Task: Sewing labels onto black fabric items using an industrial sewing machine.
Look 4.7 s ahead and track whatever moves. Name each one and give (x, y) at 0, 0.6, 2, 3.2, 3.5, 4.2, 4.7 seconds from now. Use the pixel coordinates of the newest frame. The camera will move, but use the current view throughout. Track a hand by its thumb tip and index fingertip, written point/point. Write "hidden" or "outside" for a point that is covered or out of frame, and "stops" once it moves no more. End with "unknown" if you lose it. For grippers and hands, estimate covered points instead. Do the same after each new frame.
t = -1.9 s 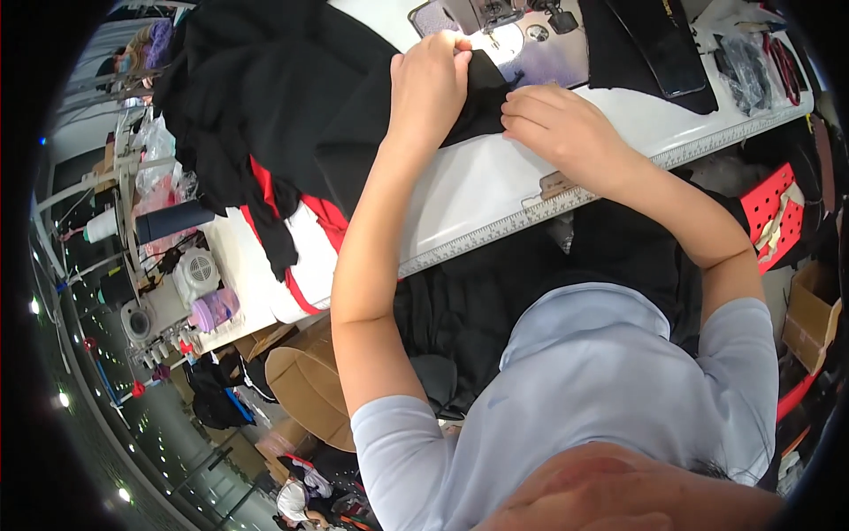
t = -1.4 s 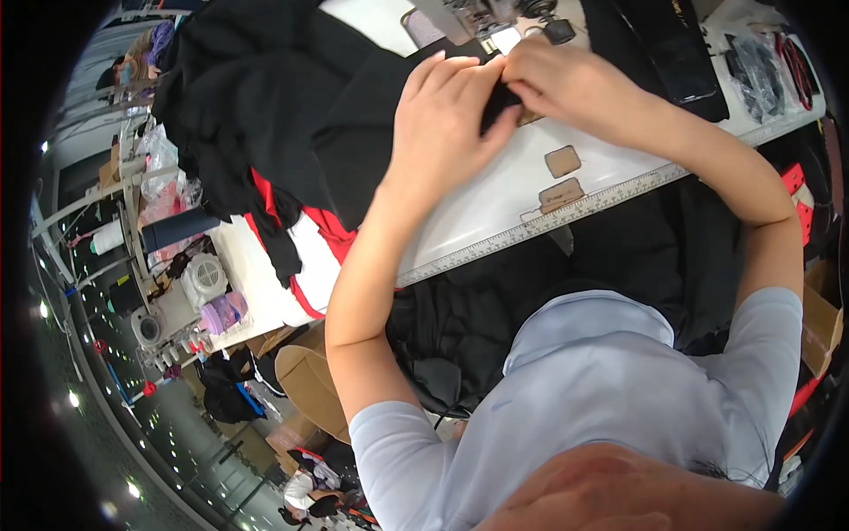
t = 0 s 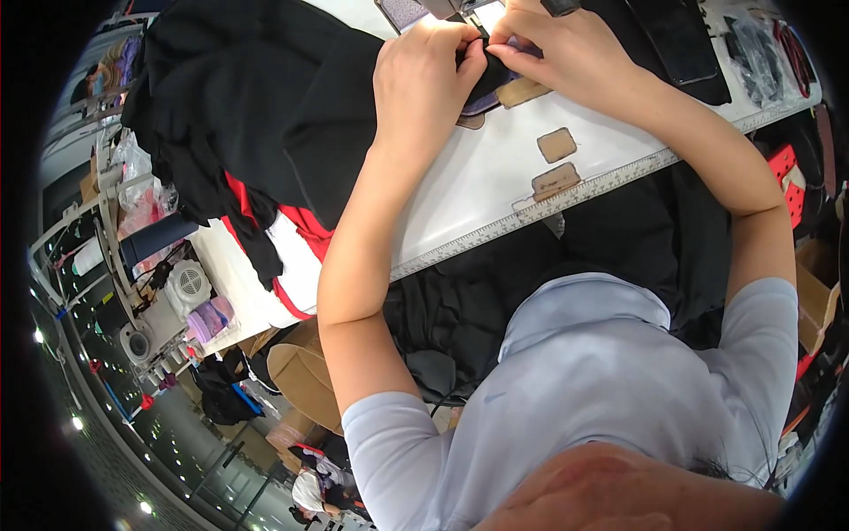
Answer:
black fabric garment: (299, 106) (297, 99) (288, 93) (274, 97) (270, 120) (276, 161) (282, 188)
left hand: (480, 49)/(467, 38) (482, 45)/(473, 38) (457, 60)/(467, 33) (385, 84)/(394, 80) (399, 122)/(412, 115) (460, 181)/(453, 160) (440, 203)/(433, 176)
right hand: (500, 56)/(514, 43) (507, 85)/(499, 60) (520, 55)/(485, 37) (520, 98)/(494, 65) (492, 140)/(468, 103) (518, 159)/(512, 146) (527, 188)/(528, 170)

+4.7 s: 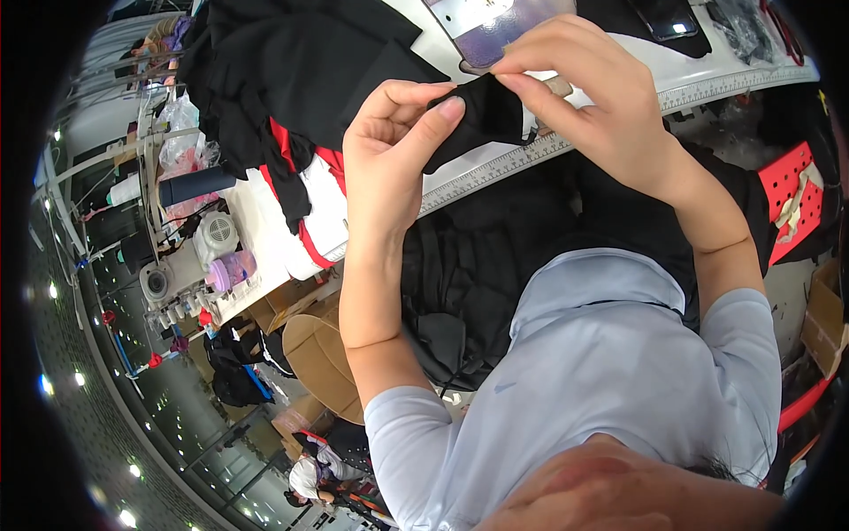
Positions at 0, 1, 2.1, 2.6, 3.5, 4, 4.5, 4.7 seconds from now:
black fabric garment: (332, 73) (315, 28) (311, 78) (310, 77) (309, 80) (323, 86) (313, 89) (318, 84)
thread snips: hidden hidden (519, 79) (522, 83) (518, 83) (693, 43) (538, 107) (531, 103)
left hand: (451, 105)/(446, 86) (440, 88)/(433, 81) (458, 85)/(451, 69) (460, 92)/(453, 74) (468, 99)/(461, 80) (459, 117)/(451, 104) (459, 119)/(454, 100) (469, 121)/(463, 102)

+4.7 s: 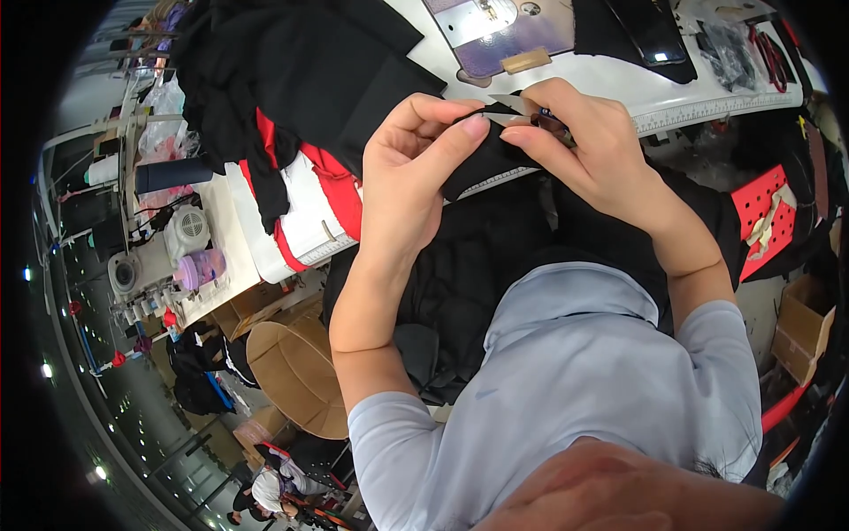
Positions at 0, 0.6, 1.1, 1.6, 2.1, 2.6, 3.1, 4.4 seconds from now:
black fabric garment: (325, 73) (333, 70) (328, 72) (324, 28) (297, 25) (328, 69) (300, 106) (321, 69)
thread snips: (528, 115) (594, 94) (585, 97) (745, 32) (754, 15) (754, 15) hidden hidden
left hand: (471, 126)/(467, 107) (479, 124)/(475, 110) (479, 126)/(473, 117) (400, 82)/(393, 80) outside (421, 130)/(398, 46) (305, 95)/(307, 69) (473, 26)/(464, 22)
right hand: (511, 135)/(526, 105) (554, 96)/(537, 66) (545, 108)/(541, 97) (752, 24)/(742, 13) unknown

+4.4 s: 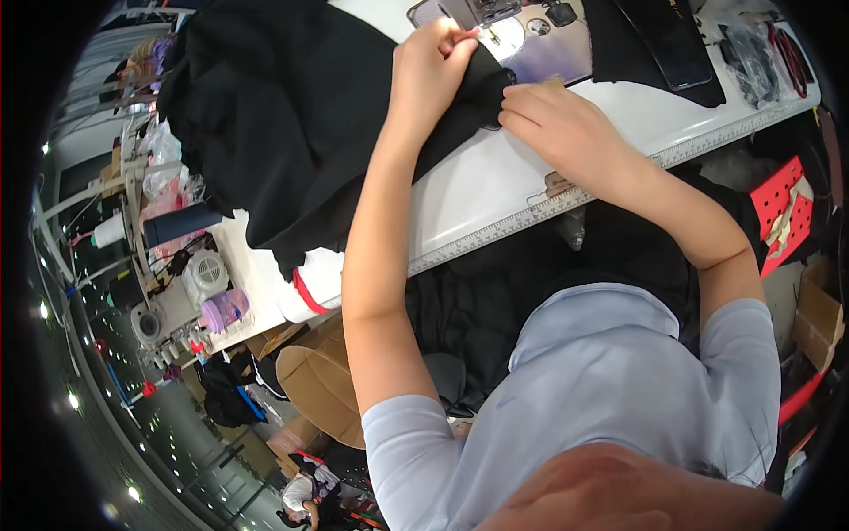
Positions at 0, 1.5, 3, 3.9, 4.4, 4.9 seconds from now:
black fabric garment: (312, 119) (309, 100) (315, 112) (314, 98) (314, 120) (302, 99)
left hand: (472, 46)/(461, 42) (500, 88)/(497, 68) (497, 73)/(491, 63) (486, 68)/(483, 56) (488, 66)/(477, 63) (474, 72)/(487, 54)
right hand: (526, 141)/(512, 120) (544, 106)/(536, 95) (516, 59)/(516, 52) (516, 79)/(513, 63) (536, 92)/(529, 81) (540, 78)/(523, 68)

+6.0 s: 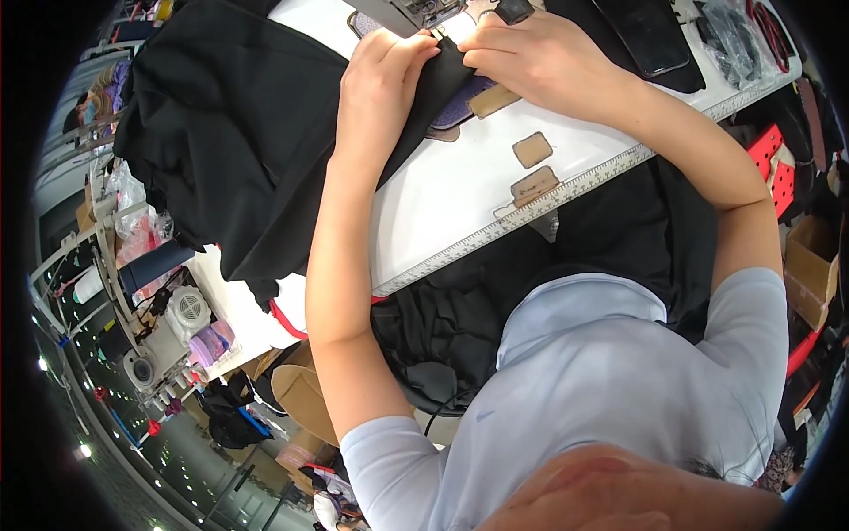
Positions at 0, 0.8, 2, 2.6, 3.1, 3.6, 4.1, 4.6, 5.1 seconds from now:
black fabric garment: (252, 133) (243, 135) (276, 258) (223, 220) (374, 283) (362, 245) (366, 261) (374, 222) (395, 195)
left hand: (428, 52)/(426, 41) (428, 51)/(425, 42) (377, 188)/(399, 166) (204, 307)/(211, 314) (302, 83)/(281, 55) (305, 148)/(288, 125) (411, 90)/(399, 62) (413, 41)/(408, 37) (415, 37)/(404, 49)
right hand: (489, 73)/(488, 62) (488, 84)/(489, 69) (477, 164)/(447, 156) (352, 103)/(335, 84) (530, 343)/(517, 346) (494, 259)/(488, 234) (537, 291)/(538, 279) (483, 149)/(471, 114) (493, 138)/(483, 103)

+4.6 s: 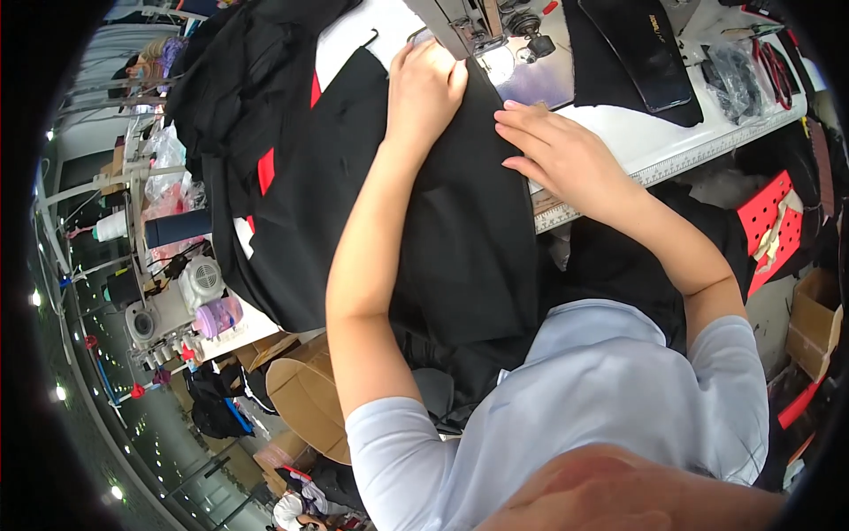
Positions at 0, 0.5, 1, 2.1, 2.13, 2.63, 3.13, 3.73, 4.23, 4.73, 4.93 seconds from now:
black fabric garment: (411, 206) (430, 193) (430, 199) (418, 234) (418, 234) (418, 234) (418, 234) (418, 234) (416, 203) (422, 181) (423, 184)
small dark printed label: hidden hidden hidden (557, 176) (556, 177) (551, 190) (551, 186) (543, 180) (486, 78) stops
left hand: (464, 63)/(460, 59) (465, 61)/(454, 70) (448, 63)/(440, 62) (531, 183)/(529, 171) (531, 187)/(525, 167) (530, 190)/(523, 155) (537, 190)/(532, 166) (526, 177)/(523, 162) (472, 78)/(462, 78) stops
right hand: (513, 164)/(506, 131) (522, 154)/(517, 123) (710, 75)/(713, 72) (587, 211)/(584, 178) (590, 204)/(585, 165) (569, 203)/(575, 142) (567, 199)/(570, 152) (564, 184)/(558, 169) (515, 117)/(518, 103) stops

